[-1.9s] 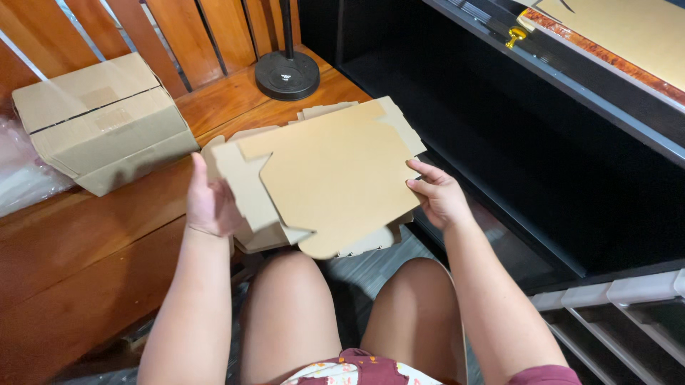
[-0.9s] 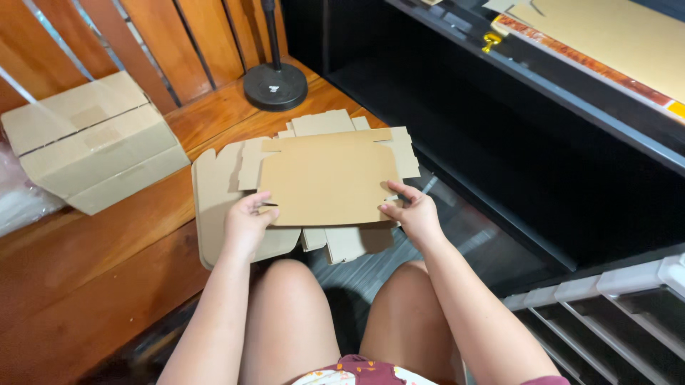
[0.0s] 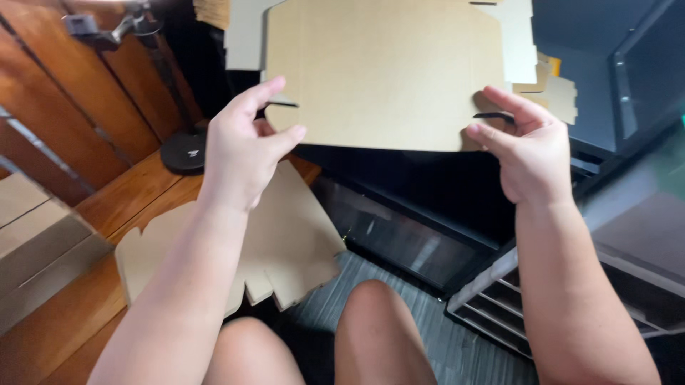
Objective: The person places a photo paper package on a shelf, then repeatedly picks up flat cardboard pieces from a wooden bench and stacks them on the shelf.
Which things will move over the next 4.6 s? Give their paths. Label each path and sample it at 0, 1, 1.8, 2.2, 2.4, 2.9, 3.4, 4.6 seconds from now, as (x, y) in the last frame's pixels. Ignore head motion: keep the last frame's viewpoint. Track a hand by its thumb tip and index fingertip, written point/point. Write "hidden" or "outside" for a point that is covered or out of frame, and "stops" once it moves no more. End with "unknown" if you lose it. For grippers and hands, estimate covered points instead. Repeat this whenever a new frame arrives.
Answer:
flat brown cardboard box blank: (380, 66) (511, 16) (494, 43) (495, 43) (493, 43) (368, 84) stops
left hand: (299, 132)/(282, 79) (400, 47)/(398, 15) (400, 62)/(394, 37) (396, 56)/(400, 49) (397, 57)/(399, 50) (394, 50)/(383, 46) (264, 201)/(254, 185) (190, 319)/(144, 298)
right hand: (470, 129)/(488, 89) (527, 80)/(547, 56) (525, 90)/(545, 69) (523, 94)/(549, 64) (523, 93)/(546, 66) (536, 79)/(549, 61) (395, 152)/(392, 144) (316, 228)/(325, 218)

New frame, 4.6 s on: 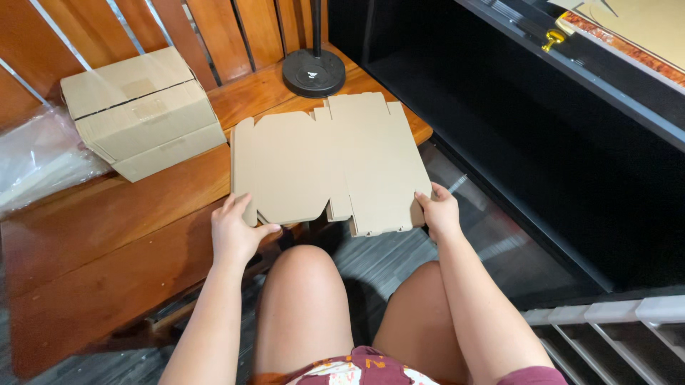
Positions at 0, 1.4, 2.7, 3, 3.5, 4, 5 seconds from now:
flat brown cardboard box blank: (332, 164) (332, 164) (328, 162) (331, 154) (354, 154) (389, 142) (391, 139)
left hand: (279, 230)/(248, 196) (256, 218)/(228, 202) (237, 195)/(229, 188) (216, 168)/(227, 169) (350, 154)/(341, 137) (361, 168)/(340, 162) (365, 159)/(350, 143)
right hand: (414, 190)/(425, 183) (423, 193)/(433, 184) (421, 192)/(437, 178) (411, 199)/(445, 183) (408, 200)/(438, 178) (412, 200)/(436, 178) (429, 187)/(446, 177)

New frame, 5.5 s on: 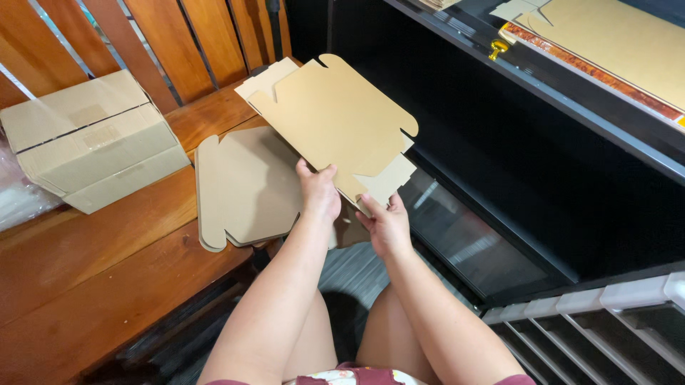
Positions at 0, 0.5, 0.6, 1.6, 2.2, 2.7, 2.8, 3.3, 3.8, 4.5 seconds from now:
flat brown cardboard box blank: (332, 128) (331, 135) (332, 130) (400, 111) (674, 14) outside outside outside (683, 38) (672, 54)
left hand: (337, 163)/(308, 151) (312, 151)/(292, 141) (301, 146)/(281, 134) (294, 139)/(276, 114) (493, 25)/(481, 28) outside outside/(539, 0) (548, 8)/(537, 10) (541, 16)/(530, 14) (529, 9)/outside
right hand: (363, 192)/(375, 184) (374, 195)/(389, 186) (380, 195)/(394, 186) (497, 187)/(516, 154) outside outside outside outside outside outside

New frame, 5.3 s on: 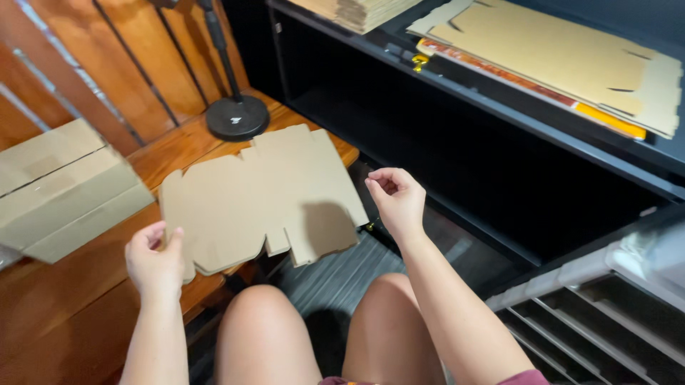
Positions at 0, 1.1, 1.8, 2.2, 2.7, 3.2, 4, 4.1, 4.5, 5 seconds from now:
flat brown cardboard box blank: (262, 203) (262, 203) (262, 203) (241, 207) (243, 204) (238, 204) (281, 185) (286, 183) (299, 179) (301, 184)
left hand: (183, 232)/(164, 227) (192, 273)/(158, 266) (185, 266)/(156, 263) (164, 260)/(158, 260) (161, 256)/(148, 252) (132, 241)/(143, 231) (275, 206)/(260, 208) (277, 212)/(262, 213) (281, 215)/(268, 218) (286, 206)/(270, 206)
right hand: (368, 183)/(370, 175) (346, 223)/(361, 210) (347, 223)/(360, 210) (356, 212)/(361, 205) (366, 211)/(362, 202) (368, 211)/(363, 202) (366, 212)/(362, 200) (366, 211)/(362, 200) (376, 196)/(359, 195) (346, 216)/(354, 199)

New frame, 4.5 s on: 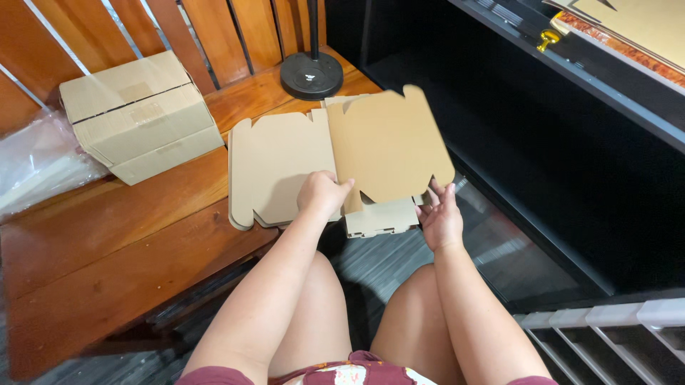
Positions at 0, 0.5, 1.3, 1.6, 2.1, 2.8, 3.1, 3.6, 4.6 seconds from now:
flat brown cardboard box blank: (385, 150) (382, 156) (373, 173) (352, 191) (359, 157) (350, 152) (423, 98) outside outside
left hand: (353, 184)/(337, 184) (356, 176)/(337, 172) (318, 179)/(325, 156) (286, 155)/(309, 151) (291, 167)/(303, 163) (298, 192)/(277, 163) (341, 148)/(319, 98) (591, 21)/outside (638, 9)/outside
right hand: (452, 183)/(430, 179) (412, 198)/(424, 181) (443, 157)/(454, 134) (435, 170)/(438, 141) (422, 171)/(438, 153) (421, 190)/(439, 152) (527, 177)/(561, 118) outside outside

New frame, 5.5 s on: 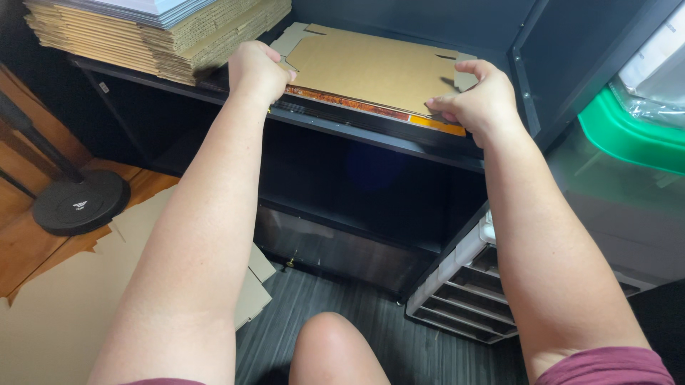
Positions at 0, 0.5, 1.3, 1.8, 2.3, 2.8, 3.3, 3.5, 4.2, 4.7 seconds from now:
flat brown cardboard box blank: (96, 289) (96, 289) (96, 289) (96, 289) (96, 289) (96, 289) outside outside outside outside
left hand: (294, 76)/(280, 62) (272, 65)/(265, 57) outside outside outside outside outside outside outside outside
right hand: (425, 102)/(455, 67) (452, 56)/(485, 17) (239, 253)/(235, 246) (255, 278)/(258, 264) (254, 281)/(263, 263) (253, 282)/(262, 263) (256, 272)/(259, 261) (261, 267)/(259, 259) (238, 288)/(262, 250) (248, 283)/(267, 247)

